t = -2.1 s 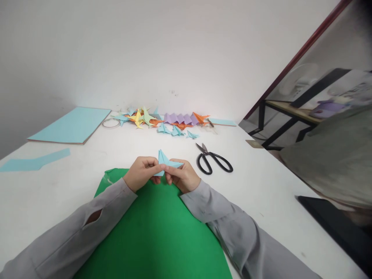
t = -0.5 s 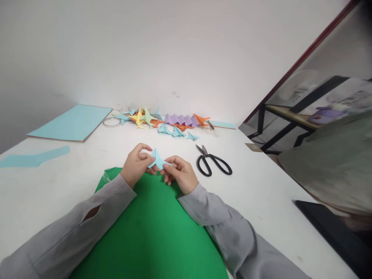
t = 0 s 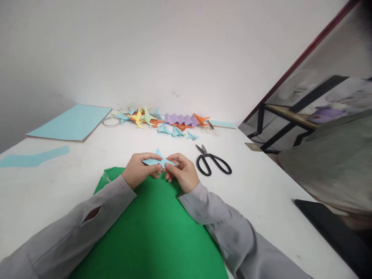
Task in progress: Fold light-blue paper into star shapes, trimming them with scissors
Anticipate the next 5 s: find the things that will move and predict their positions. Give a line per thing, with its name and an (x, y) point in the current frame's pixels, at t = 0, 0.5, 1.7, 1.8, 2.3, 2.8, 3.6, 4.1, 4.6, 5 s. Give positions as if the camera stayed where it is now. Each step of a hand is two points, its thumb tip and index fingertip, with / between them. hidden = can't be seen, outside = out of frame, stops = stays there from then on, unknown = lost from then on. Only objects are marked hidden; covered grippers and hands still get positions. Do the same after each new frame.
right hand: (164, 164)/(167, 160) (165, 165)/(164, 160) (169, 164)/(165, 162) (170, 164)/(164, 161) (164, 162)/(163, 165) (163, 163)/(164, 167) (172, 154)/(166, 165) (164, 160)/(165, 168) (170, 155)/(165, 167) (159, 165)/(164, 171)

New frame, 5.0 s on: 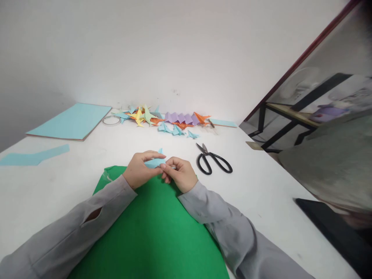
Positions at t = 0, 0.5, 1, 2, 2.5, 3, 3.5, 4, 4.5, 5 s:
light-blue folded paper star: (158, 160) (164, 156) (164, 156) (166, 155) (165, 156) (169, 157) (169, 157) (171, 155) (170, 156) (166, 158)
left hand: (164, 169)/(166, 159) (164, 163)/(161, 155) (164, 162)/(162, 151) (162, 164)/(164, 163) (165, 167)/(161, 162) (167, 167)/(162, 162) (166, 166)/(163, 165) (164, 158)/(164, 160) (163, 152)/(163, 162) (166, 163)/(163, 168)
right hand: (159, 164)/(164, 170) (166, 159)/(171, 164) (167, 159)/(170, 161) (166, 159)/(170, 160) (164, 162)/(168, 164) (163, 163)/(165, 168) (162, 163)/(165, 168) (166, 160)/(167, 165) (164, 162)/(165, 167) (169, 155)/(167, 166)

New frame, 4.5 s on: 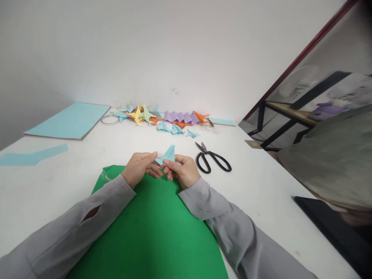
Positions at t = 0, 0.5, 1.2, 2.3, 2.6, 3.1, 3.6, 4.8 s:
light-blue folded paper star: (169, 155) (165, 157) (169, 166) (172, 166) (171, 167) (172, 167) (169, 169) (156, 156)
left hand: (162, 152)/(162, 161) (165, 162)/(161, 167) (167, 170)/(161, 174) (165, 166)/(165, 176) (166, 159)/(163, 178) (167, 162)/(160, 176) (165, 158)/(162, 175) (165, 158)/(160, 171)
right hand: (162, 161)/(163, 166) (167, 154)/(166, 165) (162, 169)/(163, 177) (164, 164)/(165, 178) (160, 168)/(160, 178) (163, 160)/(161, 176) (159, 169)/(161, 177) (161, 161)/(163, 173)

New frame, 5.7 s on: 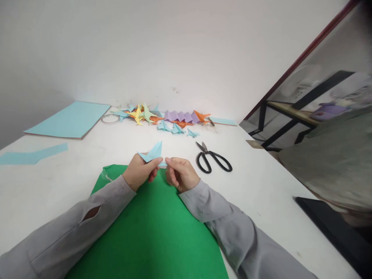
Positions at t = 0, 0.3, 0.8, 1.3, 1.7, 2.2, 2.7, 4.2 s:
light-blue folded paper star: (155, 154) (155, 154) (157, 157) (156, 156) (161, 154) (164, 156) (168, 169) (162, 155)
left hand: (165, 160)/(157, 168) (167, 161)/(158, 170) (169, 163)/(160, 175) (164, 158)/(160, 173) (164, 158)/(160, 164) (166, 159)/(158, 167) (168, 170)/(160, 175) (163, 160)/(156, 143)
right hand: (166, 157)/(172, 173) (165, 158)/(168, 172) (160, 166)/(164, 173) (159, 165)/(164, 173) (164, 162)/(168, 156) (161, 165)/(164, 167) (163, 162)/(165, 173) (163, 158)/(167, 165)

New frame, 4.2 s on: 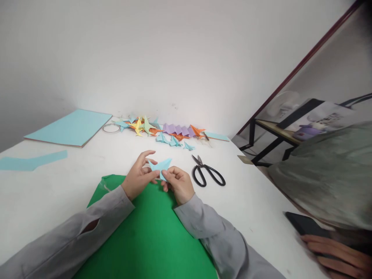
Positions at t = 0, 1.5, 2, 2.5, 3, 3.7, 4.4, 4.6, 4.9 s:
light-blue folded paper star: (162, 167) (160, 169) (159, 172) (160, 170) (159, 179) (162, 175) (161, 171) (161, 172) (163, 169)
left hand: (162, 172)/(156, 155) (160, 165)/(157, 170) (160, 172)/(157, 158) (159, 166)/(156, 162) (163, 172)/(159, 172) (162, 173)/(157, 179) (163, 169)/(158, 179) (162, 166)/(157, 176) (167, 167)/(164, 170)
right hand: (162, 170)/(165, 177) (160, 173)/(162, 174) (162, 172)/(163, 171) (160, 174)/(164, 179) (155, 185)/(157, 190) (167, 168)/(163, 175) (162, 171)/(162, 174) (160, 174)/(163, 174) (166, 168)/(167, 171)

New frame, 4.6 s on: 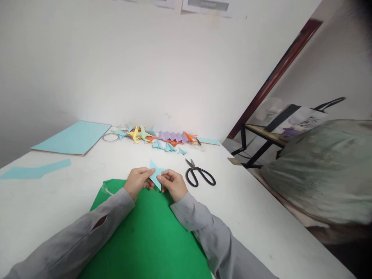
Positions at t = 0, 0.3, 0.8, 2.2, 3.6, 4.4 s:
light-blue folded paper star: (157, 174) (159, 172) (160, 170) (155, 163) (150, 154) (149, 154)
black-handled scissors: (196, 173) (196, 173) (196, 173) (190, 184) (163, 186) (162, 187)
left hand: (158, 169)/(154, 178) (162, 169)/(160, 172) (162, 170)/(159, 165) (159, 168)/(156, 162) (153, 161)/(150, 155) (151, 161)/(149, 155)
right hand: (156, 176)/(160, 177) (162, 171)/(163, 174) (165, 168)/(166, 173) (182, 175)/(182, 176) (156, 180)/(156, 186) (156, 183)/(153, 184)

